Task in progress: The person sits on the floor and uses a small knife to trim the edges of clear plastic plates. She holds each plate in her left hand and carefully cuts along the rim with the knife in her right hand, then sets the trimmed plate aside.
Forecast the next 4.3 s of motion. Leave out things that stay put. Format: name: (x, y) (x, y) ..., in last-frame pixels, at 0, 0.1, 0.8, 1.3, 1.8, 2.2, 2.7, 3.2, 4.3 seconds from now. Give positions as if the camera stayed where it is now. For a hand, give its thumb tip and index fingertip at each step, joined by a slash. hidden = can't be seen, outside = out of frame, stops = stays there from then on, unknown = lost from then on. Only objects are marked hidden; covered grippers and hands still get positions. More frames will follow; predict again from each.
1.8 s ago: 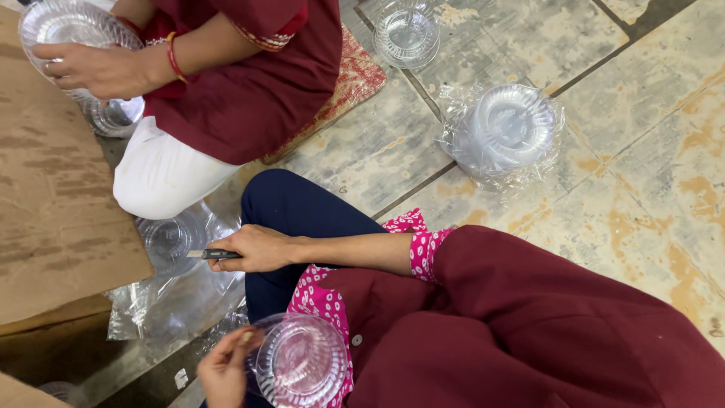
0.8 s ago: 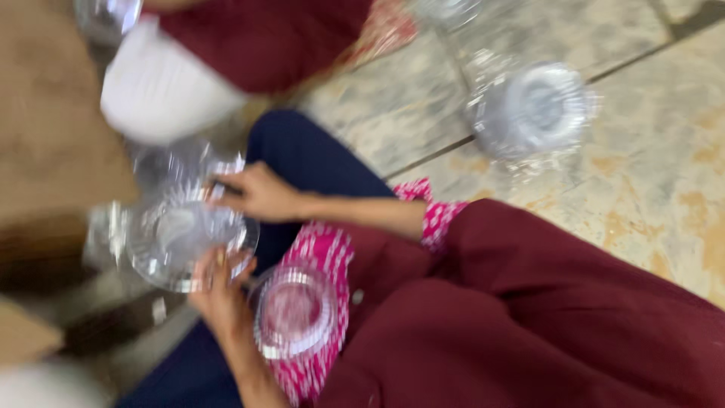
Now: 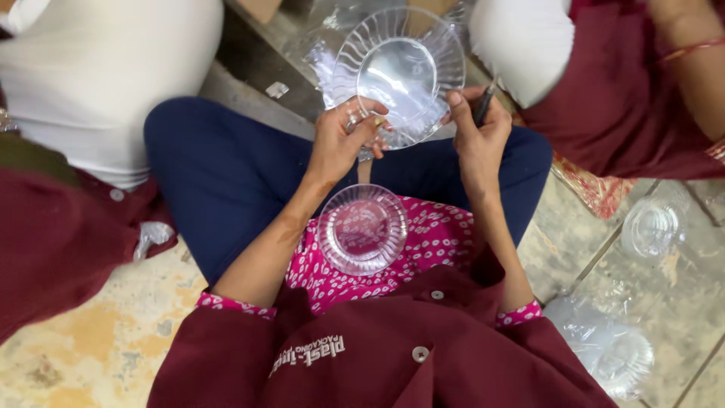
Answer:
large clear plastic plate: (399, 77) (391, 67) (390, 72) (391, 79) (360, 59) (371, 65) (369, 67) stops
small black-handled knife: (485, 102) (466, 112) (467, 85) (457, 95) (452, 95) (448, 96) (447, 98) stops
left hand: (377, 118)/(384, 113) (376, 111)/(381, 108) (365, 115)/(378, 109) (372, 117)/(385, 113) (358, 100)/(365, 94) (365, 103)/(373, 98) (364, 102)/(374, 98) (363, 108)/(374, 104) (359, 101)/(368, 95)
right hand: (454, 96)/(451, 104) (442, 99)/(439, 110) (485, 51)/(469, 81) (476, 73)/(452, 95) (412, 122)/(410, 140) (466, 73)/(445, 85) (468, 69)/(445, 87) (466, 86)/(443, 104) (467, 86)/(443, 92)

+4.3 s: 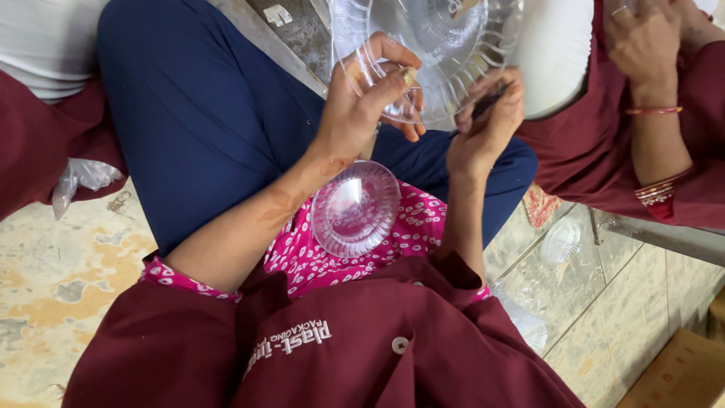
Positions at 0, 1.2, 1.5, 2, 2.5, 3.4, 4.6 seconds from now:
large clear plastic plate: (431, 41) (435, 59) (433, 56) (417, 56) (418, 60) (415, 53) (397, 54)
small black-handled knife: (487, 102) (531, 103) (504, 98) (470, 122) (466, 107) (470, 102) (450, 85)
left hand: (408, 72)/(415, 67) (401, 67)/(407, 70) (411, 77)/(410, 84) (407, 66)/(407, 86) (409, 70)/(415, 94) (410, 75)/(418, 96) (390, 62)/(401, 83)
right hand: (516, 92)/(482, 87) (509, 70)/(503, 75) (485, 68)/(479, 67) (503, 98)/(460, 89) (483, 97)/(459, 97) (457, 104)/(465, 95) (433, 88)/(438, 79)

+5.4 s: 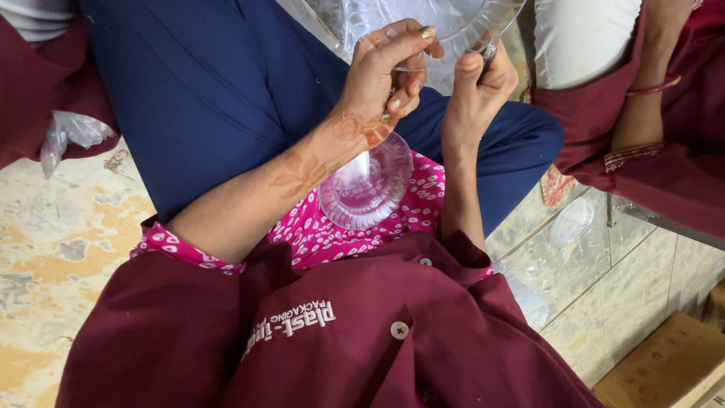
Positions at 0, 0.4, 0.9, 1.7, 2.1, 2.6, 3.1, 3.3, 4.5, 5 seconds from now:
large clear plastic plate: (435, 14) (439, 11) (421, 5) (421, 14) (443, 25) (441, 27) (463, 41) (455, 49) (432, 21) (437, 19)
small black-handled knife: (486, 57) (489, 55) (470, 62) (447, 61) (519, 24) (516, 70) (571, 68) (572, 65) (453, 67) (461, 67)
left hand: (424, 29)/(431, 55) (426, 27)/(431, 54) outside/(424, 23) (418, 6)/(429, 32) (437, 20)/(442, 47) (437, 20)/(446, 51) (389, 12)/(402, 48) (414, 34)/(416, 61) (422, 9)/(444, 23) (425, 10)/(450, 22)
right hand: (472, 57)/(466, 69) (485, 70)/(462, 63) (490, 65)/(455, 48) (445, 67)/(446, 52) (520, 35)/(511, 24) (499, 53)/(488, 47) (544, 35)/(538, 52) (549, 42)/(542, 45) (445, 75)/(443, 64) (452, 73)/(454, 61)

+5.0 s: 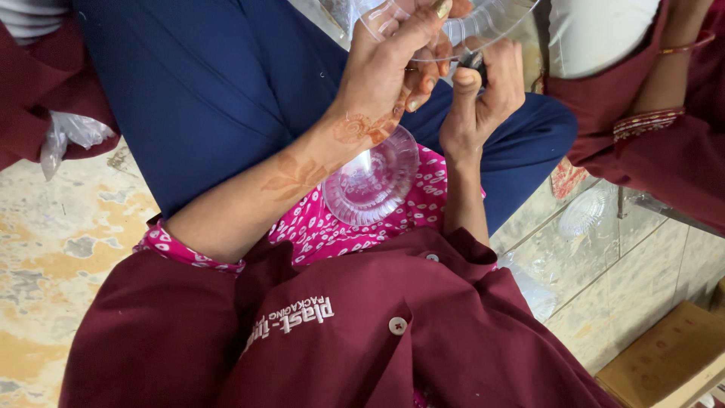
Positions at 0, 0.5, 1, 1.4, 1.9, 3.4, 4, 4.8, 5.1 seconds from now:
large clear plastic plate: (447, 11) (447, 6) outside (448, 10) (438, 9) (435, 20) (444, 17) (443, 17) (446, 27)
small black-handled knife: (472, 61) (474, 55) (477, 49) (645, 21) (475, 62) (482, 60) (497, 51) (493, 60) (566, 20)
left hand: (435, 2)/(461, 14) (436, 8)/(461, 10) (435, 11)/(462, 6) (442, 36)/(461, 43) (428, 17)/(450, 21) (428, 13)/(450, 23) (432, 22)/(454, 30) (429, 20)/(449, 30) (441, 41)/(460, 53)
right hand: (462, 69)/(464, 55) (465, 63)/(469, 52) (466, 61)/(473, 46) (625, 29)/(591, 31) (476, 74)/(460, 70) (483, 74)/(469, 67) (506, 59)/(492, 52) (495, 74)/(478, 66) (560, 44)/(552, 25)

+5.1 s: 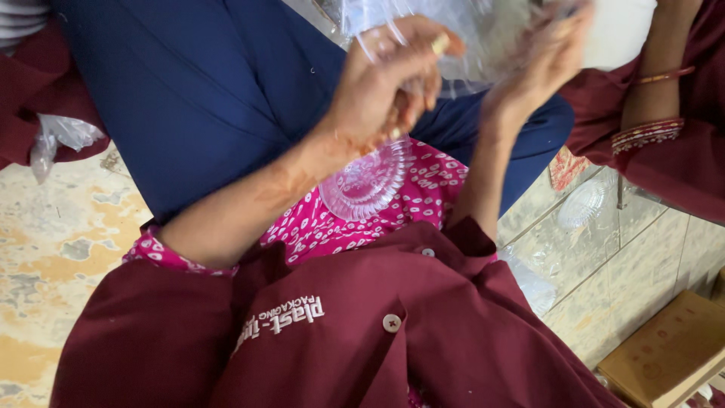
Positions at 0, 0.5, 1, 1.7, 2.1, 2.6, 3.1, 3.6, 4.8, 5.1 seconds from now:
large clear plastic plate: (442, 25) (440, 17) (476, 35) (470, 37) (444, 31) (424, 29) (423, 21) (433, 25) (425, 31) (424, 32)
small black-handled knife: (566, 14) (488, 66) (569, 32) (555, 32) (571, 59) (492, 68) (466, 62) hidden (495, 69) (488, 58)
left hand: (437, 41)/(456, 51) (424, 14)/(445, 29) (447, 52)/(464, 64) (444, 46)/(460, 61) (428, 31)/(440, 42) (431, 33)/(433, 49) (424, 28)/(447, 21) (433, 52)/(450, 47) (428, 45)/(447, 41) (424, 43)/(447, 37)
right hand: (560, 39)/(551, 19) (489, 81)/(474, 69) (571, 23)/(559, 21) (563, 35)/(539, 36) (550, 37)/(536, 44) (516, 69)/(481, 46) (462, 71)/(461, 65) (555, 26)/(528, 38) (508, 79)/(482, 71) (491, 73)/(473, 69)

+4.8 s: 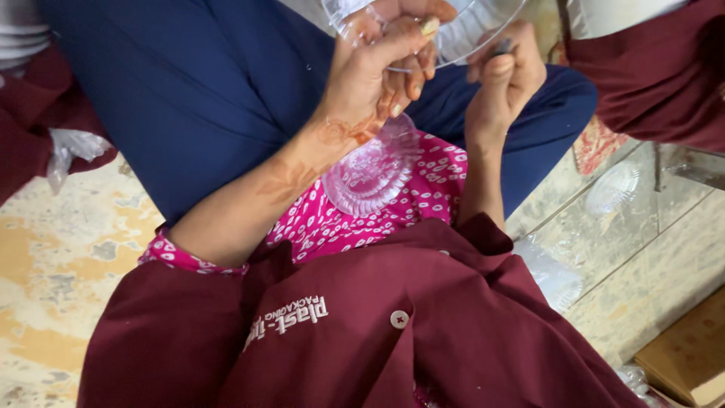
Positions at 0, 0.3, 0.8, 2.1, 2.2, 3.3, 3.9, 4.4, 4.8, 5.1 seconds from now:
large clear plastic plate: (421, 14) (420, 15) (452, 25) (392, 14) (394, 12) (399, 20) (399, 15) (450, 21) (411, 16) (410, 10)
small black-handled knife: (501, 48) (492, 37) (540, 46) (443, 47) (448, 46) (456, 50) (467, 43) (566, 36) (465, 63) (470, 55)
left hand: (425, 28)/(446, 22) (420, 27)/(446, 18) (437, 52)/(456, 47) (416, 13)/(436, 22) (419, 12)/(447, 16) (425, 17)/(450, 22) (431, 21)/(441, 42) (460, 63)/(460, 78) (433, 38)/(437, 51) (434, 37)/(437, 54)
right hand: (514, 59)/(488, 52) (496, 53)/(478, 50) (565, 16)/(542, 29) (436, 55)/(444, 49) (440, 53)/(450, 42) (458, 63)/(456, 64) (466, 57)/(468, 52) outside/(572, 23) (473, 73)/(457, 71) (474, 65)/(459, 59)

